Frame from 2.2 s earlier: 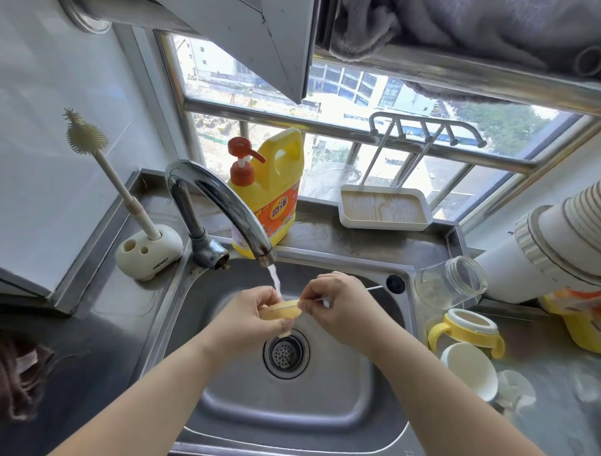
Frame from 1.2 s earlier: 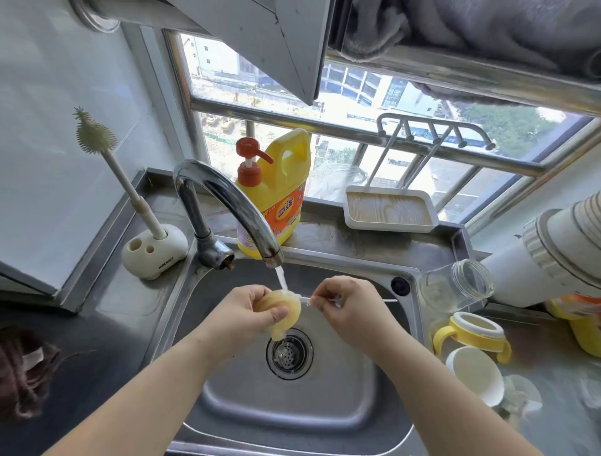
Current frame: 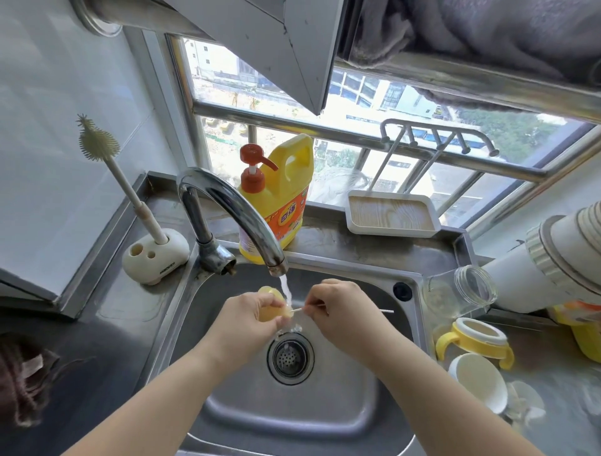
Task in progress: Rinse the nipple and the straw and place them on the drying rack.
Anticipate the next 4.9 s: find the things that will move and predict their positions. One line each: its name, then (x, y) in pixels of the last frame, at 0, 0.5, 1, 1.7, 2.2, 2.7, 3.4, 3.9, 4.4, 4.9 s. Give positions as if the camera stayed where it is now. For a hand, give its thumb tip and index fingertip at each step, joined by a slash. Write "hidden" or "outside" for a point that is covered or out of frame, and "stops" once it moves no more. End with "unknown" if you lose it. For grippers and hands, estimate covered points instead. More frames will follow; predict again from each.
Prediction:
yellow bottle nipple: (272, 304) (268, 300) (267, 305) (271, 306) (277, 309) (277, 312) (279, 317) (325, 328) (366, 279) (384, 227)
thin white straw brush: (329, 309) (330, 298) (323, 306) (321, 303) (339, 300) (341, 299) (326, 309) (391, 312) (450, 253) (460, 142)
left hand: (293, 315)/(292, 314) (283, 310)/(288, 308) (282, 318)/(291, 311) (289, 320)/(290, 317) (293, 320)/(283, 303) (293, 313)/(291, 303) (295, 317)/(285, 298) (326, 329)/(330, 310) (357, 278)/(361, 265) (375, 224)/(371, 218)
right hand: (303, 300)/(303, 304) (305, 290)/(303, 295) (302, 301)/(301, 306) (297, 302)/(295, 307) (318, 300)/(315, 307) (318, 297)/(317, 303) (307, 306)/(305, 314) (376, 302)/(375, 304) (429, 246)/(429, 238) (459, 135)/(468, 147)

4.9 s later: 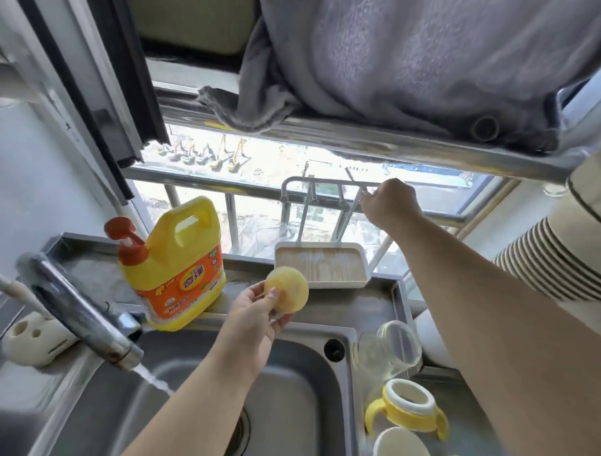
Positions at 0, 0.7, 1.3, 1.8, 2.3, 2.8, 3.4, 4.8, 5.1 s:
yellow bottle nipple: (286, 290) (280, 303) (269, 304) (273, 310) (277, 304) stops
thin white straw brush: (368, 195) (344, 281) (332, 283) (358, 263) (366, 311) (428, 401) outside (219, 373) (210, 375)
white drying rack with wood-pattern tray: (323, 247) (318, 275) (311, 281) (315, 286) stops
short yellowish bottle straw: outside outside outside outside outside outside outside (163, 403) (174, 392)
left hand: (277, 287)/(277, 278) (272, 305)/(269, 292) (260, 304)/(258, 293) (263, 310)/(262, 299) (272, 305)/(257, 296) (340, 388)/(338, 374) outside (165, 409)/(183, 402) (165, 401)/(169, 406)
right hand: (364, 189)/(378, 198) (352, 235)/(342, 239) (346, 246)/(333, 247) (346, 252)/(356, 248) (347, 298)/(348, 291) (404, 387)/(409, 384) outside (184, 388)/(181, 400) (189, 368)/(186, 370)

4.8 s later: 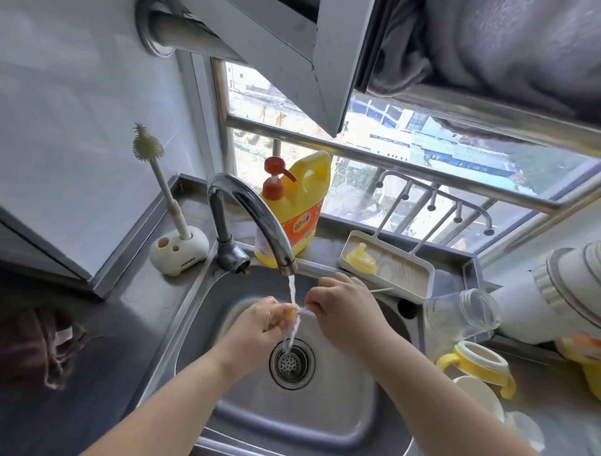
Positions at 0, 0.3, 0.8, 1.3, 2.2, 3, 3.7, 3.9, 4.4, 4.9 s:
thin white straw brush: (338, 298) (330, 298) (334, 301) (330, 307) (317, 305) (337, 312) (347, 303) (343, 306) (328, 304) (324, 305)
short yellowish bottle straw: (285, 315) (290, 310) (291, 313) (287, 321) (289, 317) (294, 315) (275, 308) (282, 301) (296, 312) (288, 312)
left hand: (297, 316)/(305, 315) (290, 313)/(293, 317) (292, 308)/(298, 315) (288, 315)/(295, 327) (291, 316)/(292, 323) (287, 317)/(285, 313) (288, 303)/(284, 298) (285, 300)/(288, 302) (298, 308)/(301, 319) (289, 317)/(285, 323)
right hand: (309, 304)/(306, 313) (315, 290)/(308, 292) (325, 297)/(319, 301) (318, 302)/(313, 307) (317, 290)/(319, 295) (353, 296)/(359, 304) (351, 304)/(353, 311) (350, 306)/(345, 310) (327, 296)/(325, 298) (325, 296)/(330, 316)

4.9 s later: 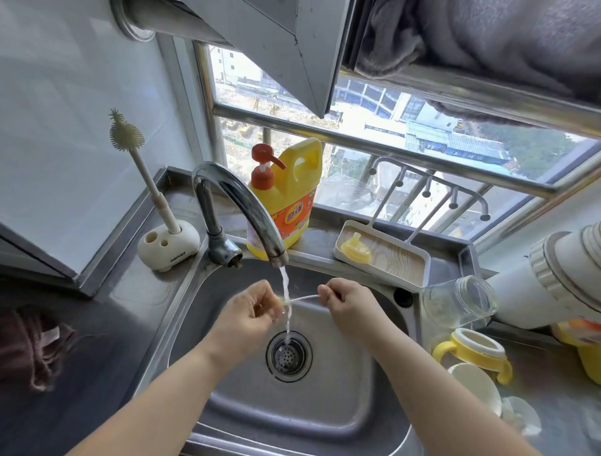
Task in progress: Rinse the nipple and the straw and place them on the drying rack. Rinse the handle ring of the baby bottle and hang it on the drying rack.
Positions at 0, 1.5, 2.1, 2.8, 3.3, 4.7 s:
thin white straw brush: (318, 296) (357, 294) (460, 292) (557, 373) outside (513, 413)
short yellowish bottle straw: (281, 305) (284, 309) (382, 269) (375, 258) stops
yellow and white bottle handle ring: (476, 351) (476, 351) (476, 351) (476, 351) (476, 351) (507, 348)
white long-handled cup brush: (519, 417) (519, 417) (519, 417) (519, 417) (519, 417) outside
left hand: (283, 309)/(278, 316) (276, 312)/(288, 323) (384, 270)/(381, 270) (421, 294)/(421, 284) (440, 369)/(445, 360) (478, 343)/(477, 342)
right hand: (319, 287)/(324, 307) (355, 284)/(358, 298) (448, 302)/(444, 310) (519, 366)/(519, 371) outside (595, 444)/(592, 441)

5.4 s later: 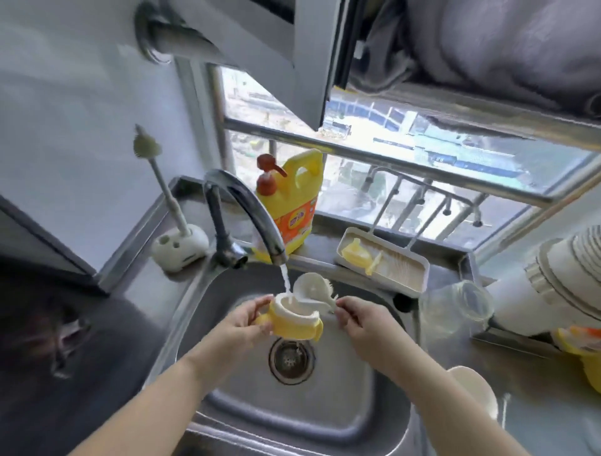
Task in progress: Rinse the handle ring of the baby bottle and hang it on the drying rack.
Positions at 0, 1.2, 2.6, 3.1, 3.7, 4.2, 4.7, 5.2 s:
yellow and white bottle handle ring: (294, 317) (272, 311) (279, 310) (273, 317) (265, 309) (270, 323) (273, 327) (269, 319)
white long-handled cup brush: (317, 295) (289, 284) (306, 287) (302, 290) (294, 302) (298, 293) (302, 279) (298, 297)
left hand: (281, 325)/(282, 300) (259, 314)/(259, 312) (279, 335)/(281, 319) (272, 347)/(278, 322) (271, 328)/(275, 321) (271, 316)/(277, 320) (272, 326)/(271, 331) (278, 309)/(277, 306)
right hand: (334, 307)/(330, 319) (300, 290)/(300, 307) (307, 293)/(319, 304) (306, 290)/(316, 303) (303, 302)/(312, 319) (307, 293)/(313, 307) (311, 275)/(314, 298) (306, 293)/(310, 313)

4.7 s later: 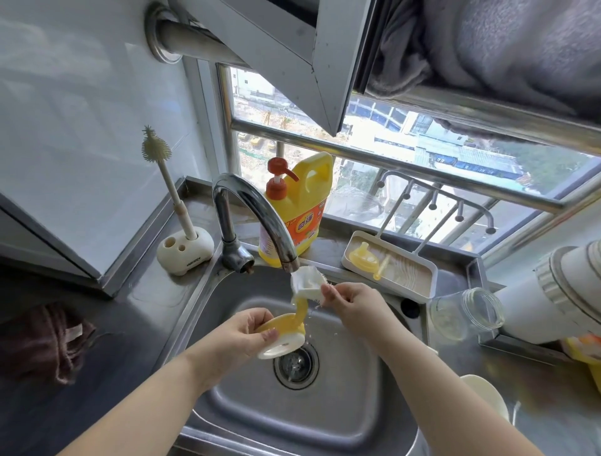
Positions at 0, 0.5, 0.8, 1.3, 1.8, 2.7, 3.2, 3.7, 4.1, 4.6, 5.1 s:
yellow and white bottle handle ring: (283, 335) (280, 327) (278, 323) (281, 327) (283, 322) (281, 324) (290, 335) (290, 336) (283, 334) (276, 328) (283, 324)
white long-handled cup brush: (313, 286) (309, 304) (313, 305) (314, 300) (318, 303) (308, 312) (309, 307) (320, 292) (312, 302) (312, 310) (314, 312)
left hand: (282, 334)/(281, 339) (289, 317)/(287, 313) (281, 319)/(287, 319) (278, 295)/(283, 310) (276, 324)/(270, 317) (287, 350)/(290, 326) (286, 353)/(295, 334) (291, 324)/(295, 327) (287, 324)/(284, 329) (282, 303)/(275, 318) (280, 313)/(279, 318)
right hand: (321, 282)/(324, 305) (316, 301)/(320, 320) (318, 303)/(329, 324) (319, 298)/(326, 317) (324, 300)/(330, 317) (317, 309)/(326, 325) (317, 305)/(321, 319) (328, 293)/(332, 310) (322, 300)/(331, 322) (321, 310)/(328, 336) (323, 311)/(339, 336)

